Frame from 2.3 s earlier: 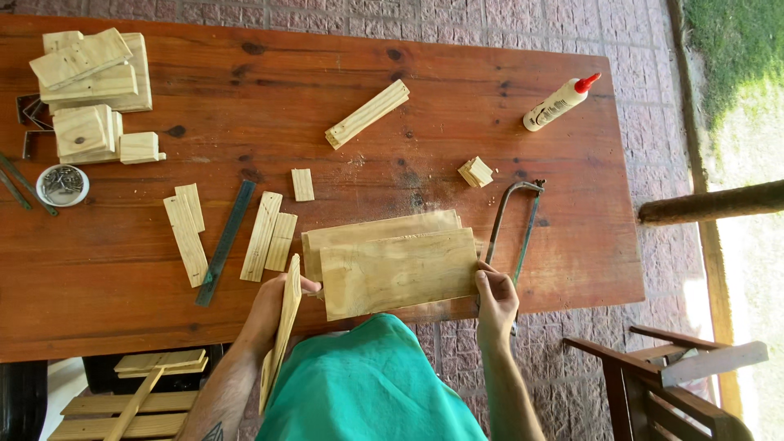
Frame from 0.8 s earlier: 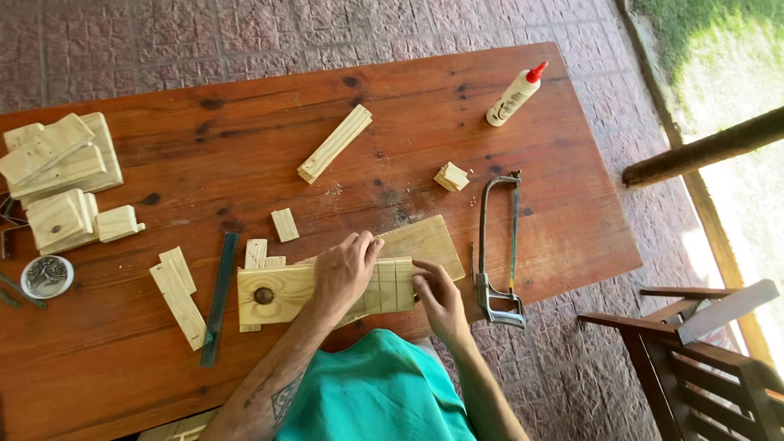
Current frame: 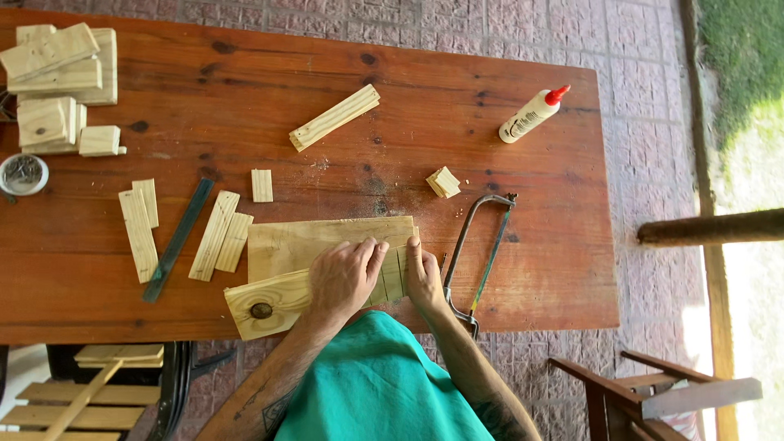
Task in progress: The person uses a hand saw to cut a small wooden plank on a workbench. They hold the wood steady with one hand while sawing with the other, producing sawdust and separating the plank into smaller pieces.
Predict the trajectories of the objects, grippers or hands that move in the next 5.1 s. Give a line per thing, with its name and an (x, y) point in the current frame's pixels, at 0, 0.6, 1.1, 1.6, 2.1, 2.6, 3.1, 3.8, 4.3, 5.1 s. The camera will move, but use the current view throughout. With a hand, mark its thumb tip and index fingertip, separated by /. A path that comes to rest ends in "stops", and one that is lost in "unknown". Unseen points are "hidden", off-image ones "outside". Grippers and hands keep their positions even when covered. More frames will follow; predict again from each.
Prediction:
pine plank with dark knot and pencil lines: (316, 292) (339, 263) (355, 261) (362, 257) (364, 259) (361, 259) (343, 261) (334, 257) stops
metal hacksaw: (478, 263) (478, 263) (478, 263) (476, 264) (486, 297) (445, 268) (428, 275) (418, 265) (422, 267) (418, 296)
left hand: (383, 246)/(372, 256) (353, 233)/(344, 234) (386, 278)/(393, 241) (396, 282)/(400, 232) (398, 300)/(404, 223) (398, 294)/(396, 223) (382, 282)/(376, 223) (375, 284)/(372, 221) stops
right hand: (412, 240)/(404, 276) (422, 221)/(415, 234) (454, 254)/(455, 250) (446, 345)/(450, 323) (463, 353)/(464, 369) (446, 363)/(440, 373) (433, 373)/(435, 393) (410, 354)/(407, 372) (412, 358)/(405, 370) (410, 397)/(407, 408)

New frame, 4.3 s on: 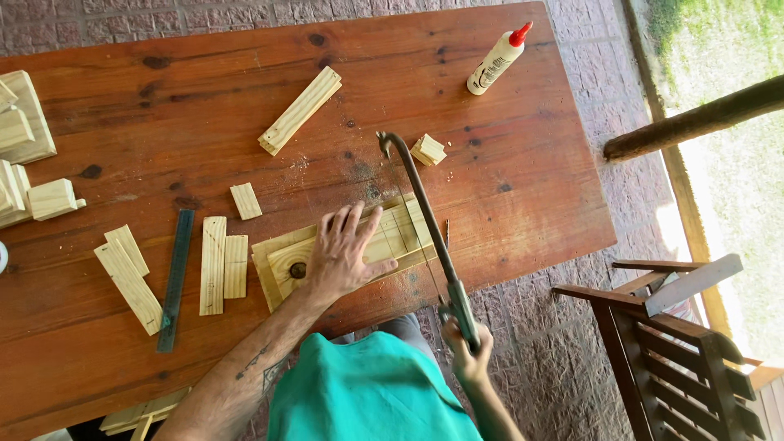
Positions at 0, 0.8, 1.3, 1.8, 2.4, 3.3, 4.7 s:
metal hacksaw: (431, 240) (437, 268) (427, 266) (429, 271) (417, 239) stops
left hand: (394, 264)/(377, 206) (393, 264)/(377, 210) (375, 291)/(373, 213) (383, 271)/(365, 212) (381, 271)/(365, 213) (381, 265)/(365, 210) (379, 263)/(363, 208)
right hand: (451, 328)/(447, 341) (461, 364)/(458, 375) (444, 360)/(447, 376) (448, 369)/(450, 384) (437, 339)/(436, 351) (433, 321)/(444, 341) (435, 329)/(440, 346)

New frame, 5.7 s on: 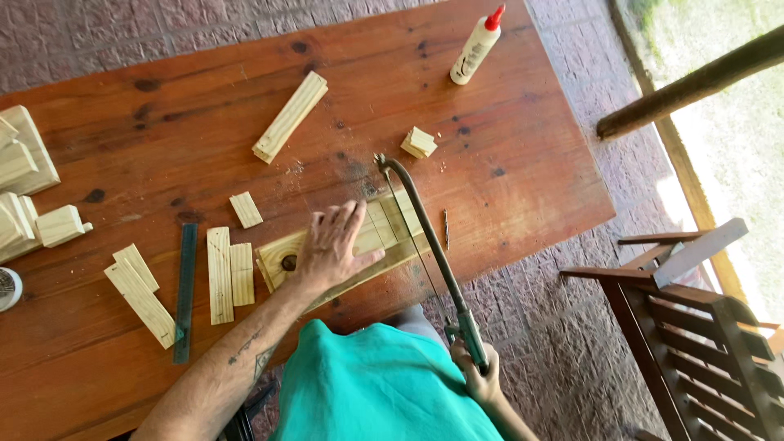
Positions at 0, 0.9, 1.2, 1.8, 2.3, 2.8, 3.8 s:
metal hacksaw: (435, 261) (434, 255) (421, 232) (429, 253) (421, 226) (414, 216) (410, 203)
right hand: (460, 352)/(462, 367) (454, 342)/(458, 360) (443, 318)/(446, 328) (453, 346)/(457, 358) (442, 317)/(443, 329) (430, 303)/(439, 314) (430, 288)/(430, 307)

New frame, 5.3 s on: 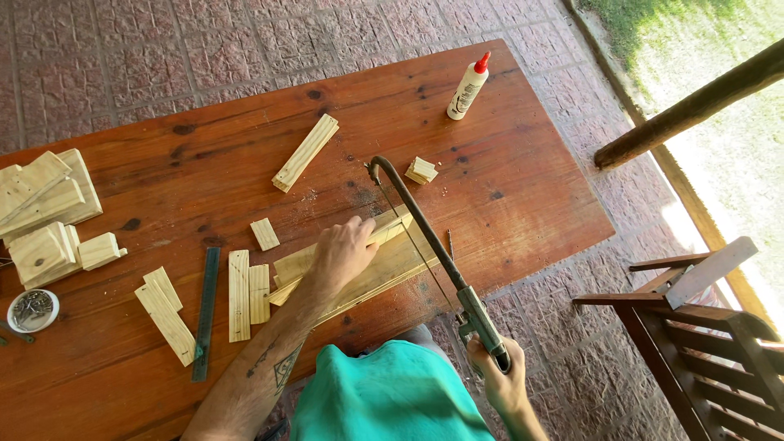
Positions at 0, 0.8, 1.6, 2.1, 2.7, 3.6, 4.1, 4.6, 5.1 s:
metal hacksaw: (439, 261) (427, 231) (415, 224) (421, 230) (402, 193) (432, 244) (399, 190) (405, 198) (413, 205)
left hand: (374, 241)/(367, 234) (382, 248)/(371, 241) (383, 243)/(373, 236) (380, 240)/(377, 237) (394, 239)/(381, 234) (392, 234)/(381, 222) (386, 239)/(384, 235) (396, 245)/(384, 240) (398, 251)/(385, 245)
right hand: (472, 345)/(482, 367) (455, 302)/(460, 319) (439, 299)/(446, 317) (442, 307)/(449, 332) (423, 267)/(423, 281) (467, 323)/(475, 345) (423, 261)/(426, 277) (425, 272)/(425, 287) (427, 276)/(424, 290)

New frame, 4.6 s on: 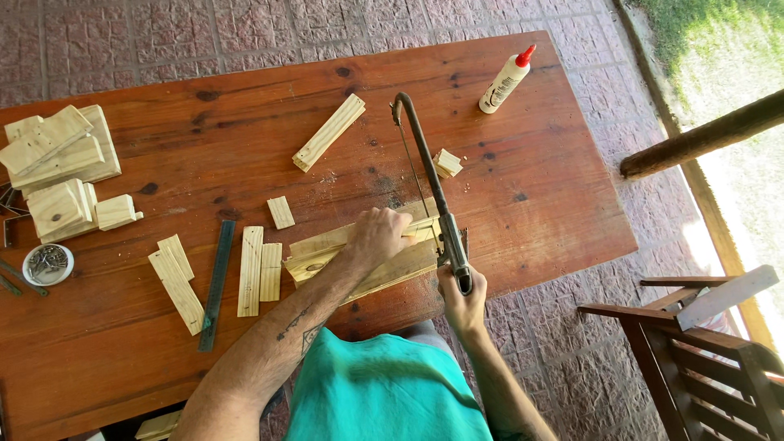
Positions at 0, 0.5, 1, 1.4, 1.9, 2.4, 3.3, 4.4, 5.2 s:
pine plank with dark knot and pencil lines: (363, 249) (366, 252) (366, 269) (376, 284) (351, 259) (367, 235) (366, 251) stops
metal hacksaw: (432, 195) (441, 204) (439, 205) (440, 198) (476, 222) (454, 246) (448, 255) (452, 254) (460, 260)
left hand: (415, 240)/(403, 234) (417, 247)/(404, 239) (432, 261)/(418, 253) (427, 261)/(422, 258) (406, 240)/(391, 205) (417, 229)/(397, 206) (426, 269)/(398, 209) (423, 257)/(398, 210) (423, 260)/(393, 209)
right hand: (444, 273)/(442, 289) (447, 279)/(442, 293) (453, 299)/(462, 322) (465, 308)/(460, 323) (484, 325)/(479, 338) (470, 332)/(474, 351) (468, 339)/(468, 357) (470, 336)/(477, 353) (482, 339)/(482, 351)

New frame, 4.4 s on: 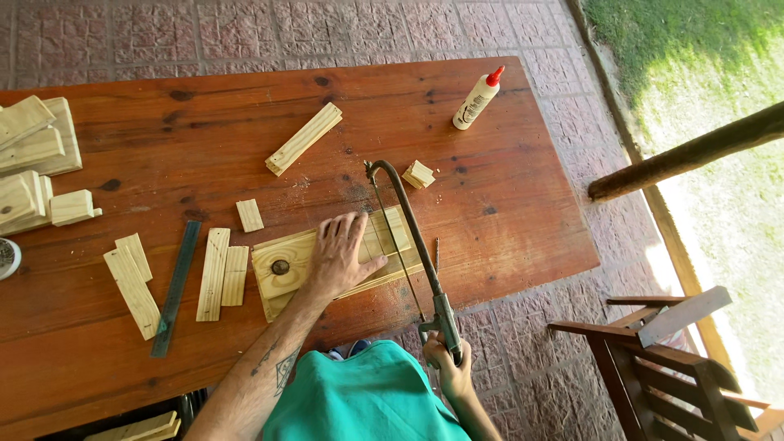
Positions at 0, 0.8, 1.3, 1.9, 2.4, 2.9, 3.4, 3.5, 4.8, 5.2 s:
metal hacksaw: (416, 258) (423, 264) (427, 254) (418, 257) (411, 258) (420, 276) (398, 230) (395, 235) (408, 241) (406, 230)
right hand: (430, 341)/(438, 358) (442, 343)/(441, 355) (455, 325)/(465, 343) (438, 339)/(436, 354) (426, 346)/(438, 359) (436, 363)/(446, 379) (407, 310)/(420, 325) (407, 313)/(429, 330) (423, 322)/(425, 335) (417, 309)/(418, 320)

